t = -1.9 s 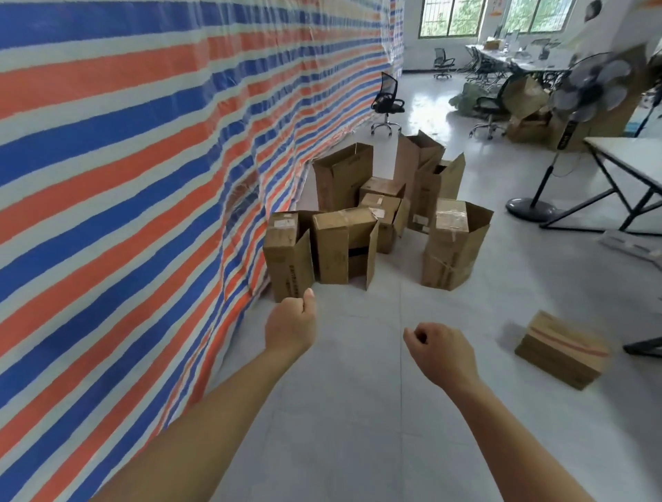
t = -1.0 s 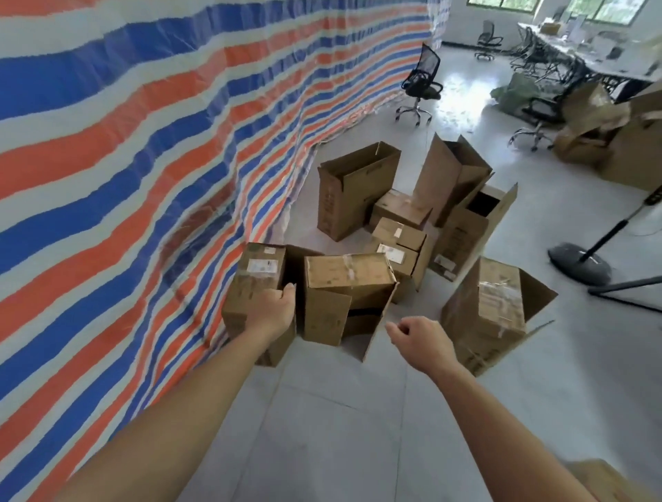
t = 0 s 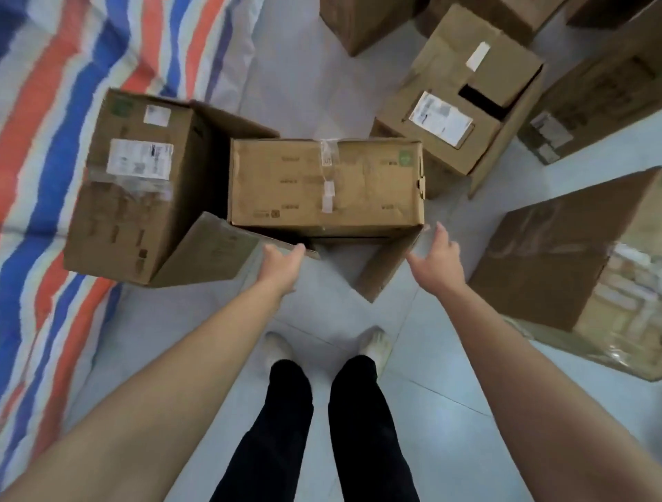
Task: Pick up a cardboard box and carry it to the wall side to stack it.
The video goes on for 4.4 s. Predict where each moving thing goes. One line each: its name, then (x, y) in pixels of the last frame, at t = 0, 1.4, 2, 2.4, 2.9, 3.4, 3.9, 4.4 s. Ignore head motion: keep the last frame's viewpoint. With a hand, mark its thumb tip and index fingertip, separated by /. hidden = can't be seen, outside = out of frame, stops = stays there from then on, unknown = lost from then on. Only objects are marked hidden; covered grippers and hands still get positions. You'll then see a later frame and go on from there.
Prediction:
cardboard box with a single tape strip: (327, 188) (378, 290) (369, 307) (365, 329) (354, 328) outside outside outside
left hand: (301, 243)/(278, 249) (356, 268)/(345, 231) (258, 289)/(274, 323) (286, 313)/(276, 321) (184, 362)/(176, 357) unknown
right hand: (410, 248)/(438, 224) (364, 356)/(393, 379) (391, 217)/(426, 206) (408, 244)/(433, 251) (490, 301)/(539, 310) unknown

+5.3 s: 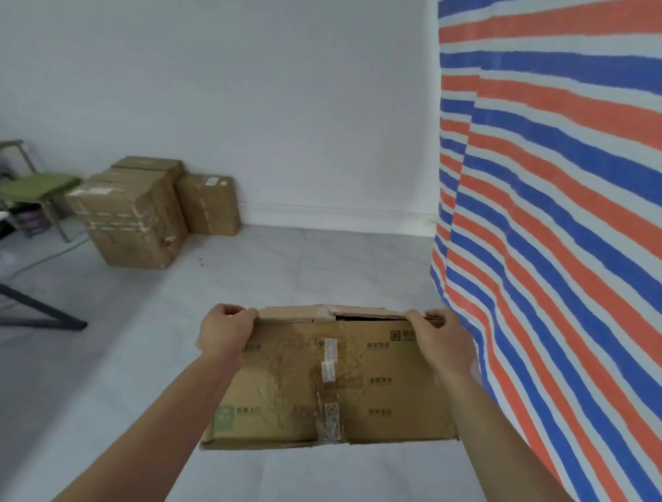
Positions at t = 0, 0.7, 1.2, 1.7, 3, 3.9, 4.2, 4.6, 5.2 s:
cardboard box with a single tape strip: (331, 378) (283, 207) (242, 164) (249, 150) (257, 180) (253, 180) (253, 180) (253, 180) hidden
left hand: (254, 306)/(247, 309) (241, 170)/(238, 170) (206, 141)/(203, 143) (225, 130)/(223, 132) (244, 174)/(242, 176) (250, 157)/(248, 158) (272, 106)/(267, 109) (299, 70)/(291, 76) (351, 95)/(346, 107)
right hand: (410, 307)/(423, 308) (329, 178)/(338, 182) (270, 134)/(279, 139) (276, 130)/(283, 135) (275, 174)/(282, 177) (272, 163)/(279, 165) (288, 111)/(290, 110) (309, 82)/(309, 82) (350, 117)/(355, 119)

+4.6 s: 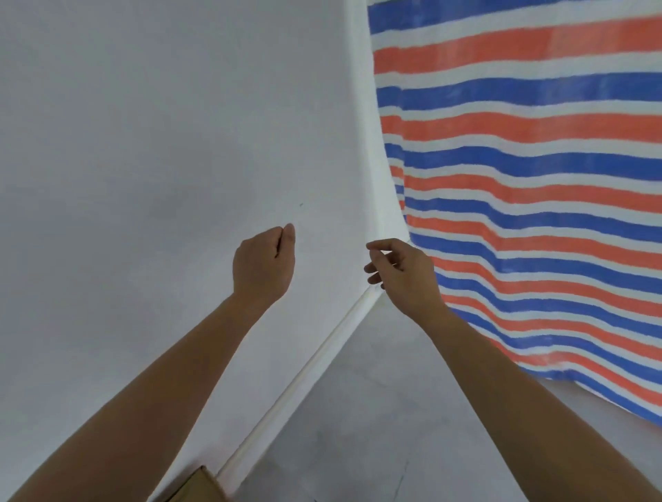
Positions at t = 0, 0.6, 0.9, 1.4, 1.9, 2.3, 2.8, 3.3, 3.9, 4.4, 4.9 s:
left hand: (286, 226)/(275, 259) outside outside unknown
right hand: (374, 251)/(367, 248) outside outside unknown

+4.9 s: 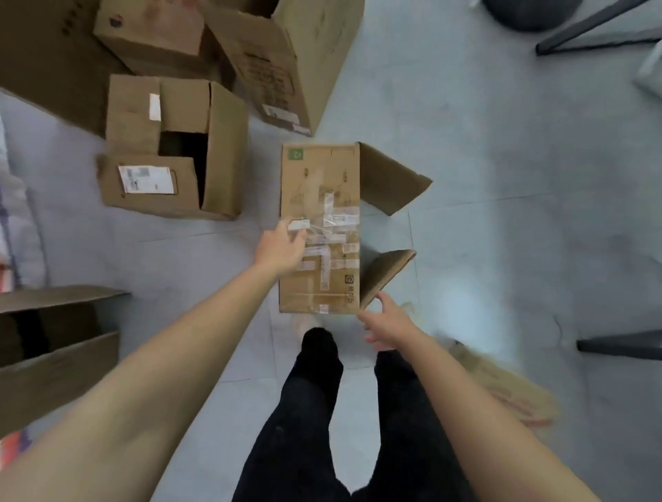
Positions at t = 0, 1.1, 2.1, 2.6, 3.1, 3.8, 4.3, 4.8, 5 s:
cardboard box with many white tape strips: (321, 228) (338, 271) (299, 270) outside outside outside outside outside outside
left hand: (302, 227)/(289, 218) (321, 217)/(279, 184) (225, 305)/(165, 306) unknown
right hand: (358, 310)/(373, 288) (384, 256)/(434, 231) (316, 269)/(340, 199) unknown

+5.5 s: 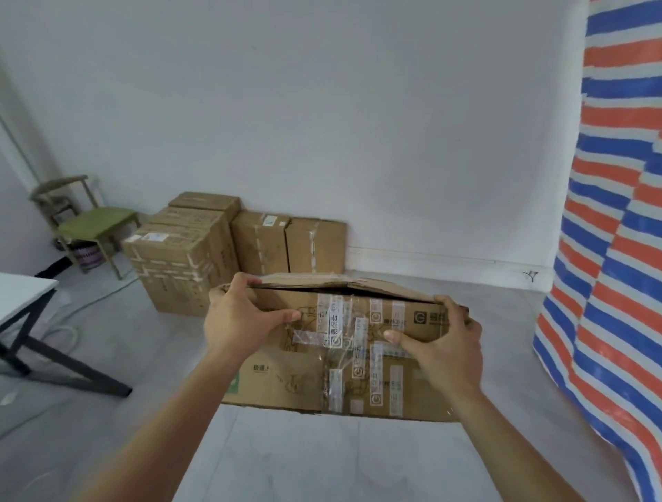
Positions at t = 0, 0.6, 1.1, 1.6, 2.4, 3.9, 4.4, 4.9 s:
cardboard box with many white tape strips: (346, 350) (291, 226) (251, 196) (259, 205) (256, 246) (225, 148) hidden hidden
left hand: (302, 311)/(260, 281) (268, 201)/(247, 190) (234, 176)/(220, 170) (246, 179)/(236, 177) (247, 222)/(240, 219) (265, 93)/(263, 100) (318, 109)/(318, 119) (424, 191)/(416, 201)
right hand: (387, 333)/(435, 293) (311, 213)/(341, 200) (264, 182)/(289, 175) (269, 186)/(290, 187) (265, 224)/(283, 227) (285, 110)/(289, 121) (328, 130)/(328, 149) (408, 232)/(401, 270)

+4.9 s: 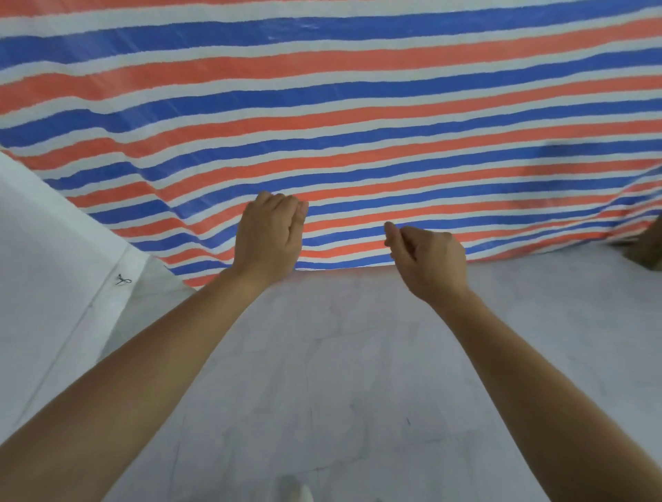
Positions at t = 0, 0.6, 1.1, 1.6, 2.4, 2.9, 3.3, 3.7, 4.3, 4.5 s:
left hand: (302, 201)/(295, 223) (528, 109)/(519, 125) outside outside outside outside outside outside outside outside
right hand: (389, 223)/(402, 255) (608, 153)/(599, 184) outside outside outside outside outside outside outside outside

